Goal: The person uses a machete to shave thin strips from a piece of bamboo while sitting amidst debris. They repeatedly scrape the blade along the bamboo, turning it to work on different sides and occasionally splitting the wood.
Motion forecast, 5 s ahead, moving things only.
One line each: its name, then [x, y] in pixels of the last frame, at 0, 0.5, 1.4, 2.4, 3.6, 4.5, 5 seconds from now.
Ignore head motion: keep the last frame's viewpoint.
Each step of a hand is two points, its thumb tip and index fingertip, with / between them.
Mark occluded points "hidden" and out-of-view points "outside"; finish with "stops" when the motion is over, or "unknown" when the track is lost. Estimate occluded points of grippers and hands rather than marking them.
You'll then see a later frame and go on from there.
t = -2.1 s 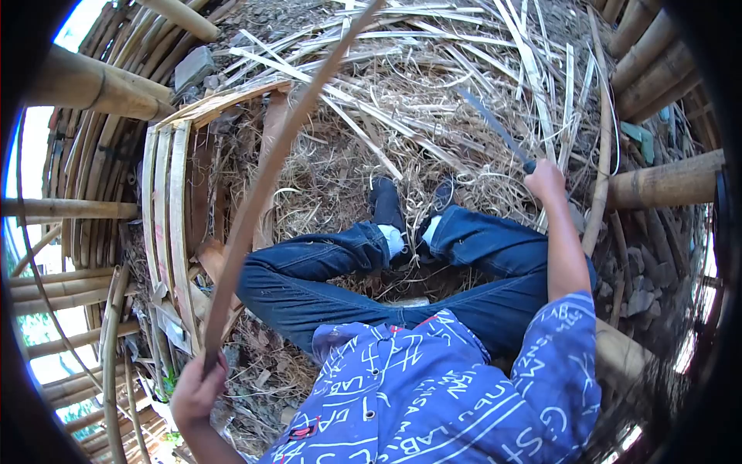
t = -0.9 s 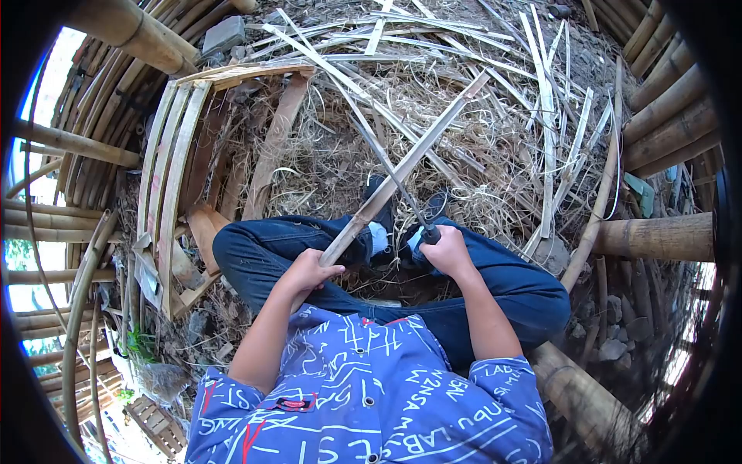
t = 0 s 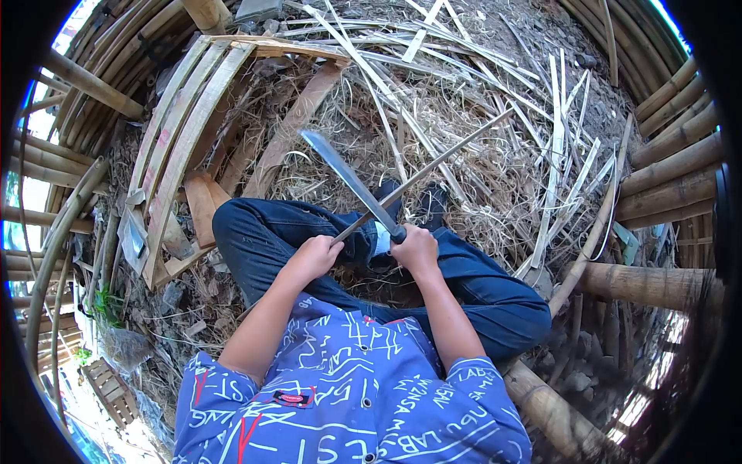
long bamboo strip: [397, 194] [384, 200] [351, 215] [370, 218] [366, 222] [368, 219] [352, 229]
machete with dark handle: [362, 193] [370, 191] [407, 184] [357, 212] [419, 182] [372, 213] [459, 172]
left hand: [342, 241]/[333, 248] [341, 241]/[332, 248] [314, 247]/[306, 253] [322, 265]/[310, 279] [295, 287]/[284, 298] [287, 283]/[273, 295] [242, 299]/[231, 308]
right hand: [393, 236]/[403, 233] [409, 223]/[417, 220] [442, 221]/[448, 216] [404, 235]/[411, 229] [450, 217]/[455, 213] [419, 244]/[426, 235] [479, 226]/[484, 223]

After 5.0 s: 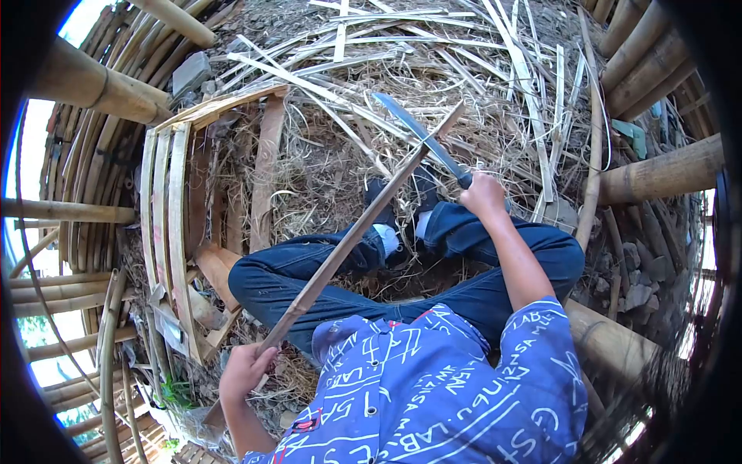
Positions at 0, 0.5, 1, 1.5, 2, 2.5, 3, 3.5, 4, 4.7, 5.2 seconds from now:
long bamboo strip: [348, 245] [355, 235] [356, 247] [346, 253] [339, 225] [346, 233] [266, 150] [340, 183] [349, 231] [360, 224] [358, 235]
machete with dark handle: [431, 144] [379, 207] [469, 145] [508, 150] [500, 138] [493, 130] [508, 141] [431, 167] [345, 229] [339, 218] [388, 186]
left hand: [273, 347]/[268, 357] [281, 334]/[275, 343] [271, 343]/[265, 348] [244, 360]/[237, 365] [230, 351]/[222, 357] [240, 347]/[232, 350] [228, 312]/[228, 323] [305, 291]/[287, 282] [315, 289]/[307, 280] [324, 296]/[317, 299] [324, 308]/[314, 310]
right hand: [473, 188]/[477, 182] [442, 217]/[446, 208] [504, 185]/[507, 178] [538, 181]/[543, 175] [520, 190]/[525, 184] [524, 170]/[533, 163] [530, 187]/[533, 186] [437, 225]/[441, 229] [384, 274]/[386, 267] [384, 250]/[389, 238] [437, 202]/[440, 194]

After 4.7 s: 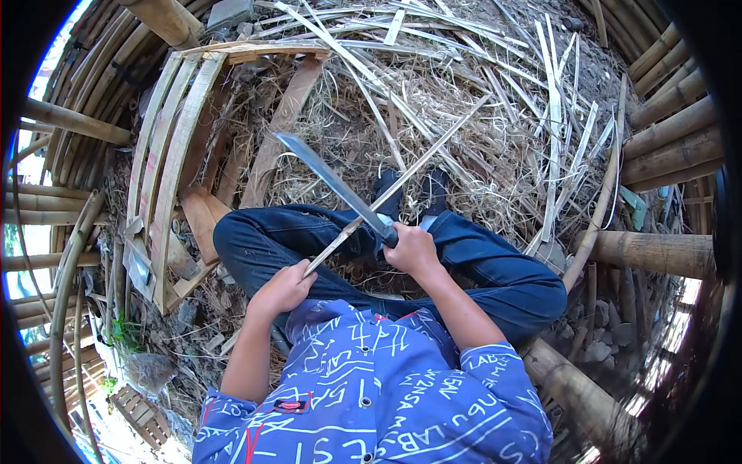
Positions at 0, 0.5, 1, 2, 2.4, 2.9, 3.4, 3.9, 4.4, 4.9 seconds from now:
long bamboo strip: [371, 210] [367, 220] [357, 223] [345, 234] [358, 245] [358, 210] [349, 216] [342, 237] [344, 242] [340, 200]
machete with dark handle: [350, 197] [404, 180] [385, 187] [459, 148] [482, 153] [442, 159] [491, 135] [497, 136] [523, 140] [495, 133]
left hand: [316, 273]/[307, 274] [314, 285]/[302, 285] [300, 286]/[289, 282] [262, 320]/[254, 316] [251, 338]/[240, 327] [241, 317]/[232, 307] [226, 340]/[217, 328] [212, 343]/[204, 325] [201, 357]/[190, 337] [191, 334]/[182, 317]
right hand: [387, 242]/[394, 231] [447, 210]/[452, 204] [433, 217]/[434, 207] [480, 191]/[483, 187] [506, 195]/[510, 192] [473, 214]/[478, 208] [506, 184]/[508, 180] [519, 185]/[522, 183] [534, 187]/[536, 186] [510, 189]/[511, 189]

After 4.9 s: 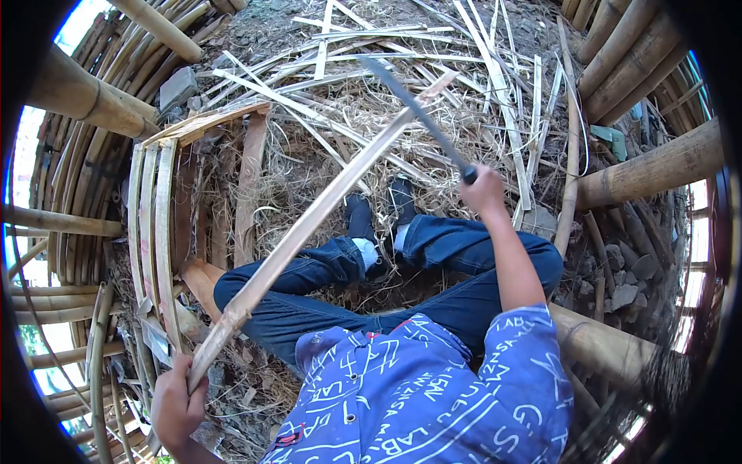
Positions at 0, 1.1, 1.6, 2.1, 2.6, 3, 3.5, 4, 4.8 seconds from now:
long bamboo strip: [296, 239] [308, 245] [234, 180] [333, 257] [343, 252] [360, 234] [367, 234] [377, 226] [363, 238]
machete with dark handle: [431, 126] [483, 104] [488, 133] [388, 221] [371, 237] [375, 211] [336, 252] [346, 242] [367, 223]
left hand: [201, 379]/[191, 366] [200, 398]/[182, 385] [206, 298]/[199, 294] [320, 295]/[304, 286] [331, 296]/[312, 292] [335, 296]/[335, 294] [334, 305]/[331, 318] [356, 300]/[342, 299] [352, 334]/[335, 332]
right hand: [464, 175]/[466, 174] [501, 146]/[505, 146] [478, 197]/[480, 200] [396, 283]/[402, 288] [391, 286]/[397, 284] [397, 272]/[403, 272] [375, 285]/[390, 278] [379, 279]/[396, 275] [423, 252]/[427, 244]

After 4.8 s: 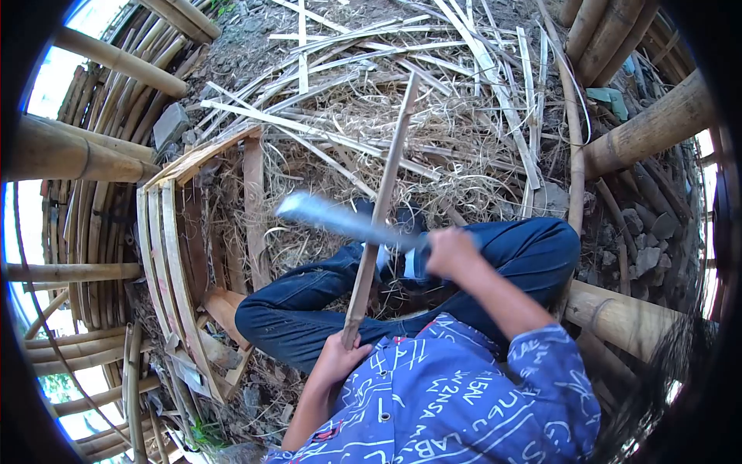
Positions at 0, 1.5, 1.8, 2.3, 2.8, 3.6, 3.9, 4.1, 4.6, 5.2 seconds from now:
long bamboo strip: [371, 247] [367, 208] [370, 221] [393, 233] [388, 219] [388, 214] [395, 225] [387, 227] [398, 229] [404, 231]
machete with dark handle: [373, 231] [380, 217] [392, 171] [422, 140] [385, 223] [372, 241] [425, 130] [420, 140] [423, 115] [443, 97]
left hand: [374, 344]/[356, 343] [342, 375]/[334, 369] [343, 380]/[333, 379] [338, 386]/[332, 376] [340, 377]/[333, 370] [335, 370]/[328, 361] [338, 377]/[332, 371] [338, 376]/[332, 369] [336, 387]/[331, 377] [336, 387]/[330, 378]
right hand: [435, 251]/[437, 242] [455, 215]/[462, 205] [461, 193]/[470, 180] [489, 162]/[493, 154] [454, 217]/[458, 208] [447, 250]/[453, 235] [493, 164]/[495, 155] [479, 175]/[483, 165] [492, 150]/[495, 143] [510, 133]/[513, 126]

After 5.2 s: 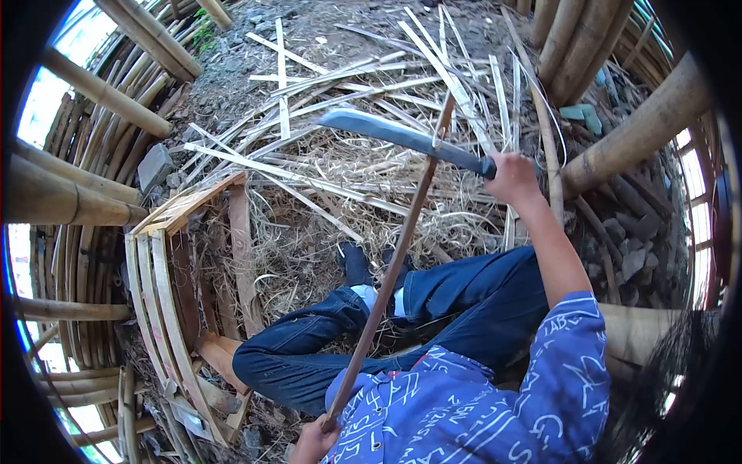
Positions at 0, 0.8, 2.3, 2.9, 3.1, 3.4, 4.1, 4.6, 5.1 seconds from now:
long bamboo strip: [392, 273] [387, 273] [462, 238] [327, 286] [339, 290] [351, 295] [363, 307] [362, 301] [362, 310]
machete with dark handle: [423, 143] [407, 200] [507, 102] [428, 256] [343, 271] [319, 330] [363, 277] [340, 330] [372, 254]
left hand: [339, 425]/[333, 417] [333, 424]/[332, 412] [329, 426]/[325, 419] [318, 368]/[309, 370] [333, 362]/[325, 368] [350, 358]/[344, 361] [366, 364]/[358, 364] [363, 363]/[355, 360] [360, 379]/[354, 369]
right hand: [489, 173]/[492, 166] [475, 212]/[476, 202] [532, 160]/[540, 161] [435, 273]/[444, 274] [394, 319]/[400, 316] [376, 346]/[377, 337] [409, 287]/[410, 280] [391, 337]/[389, 328] [417, 262]/[419, 254]

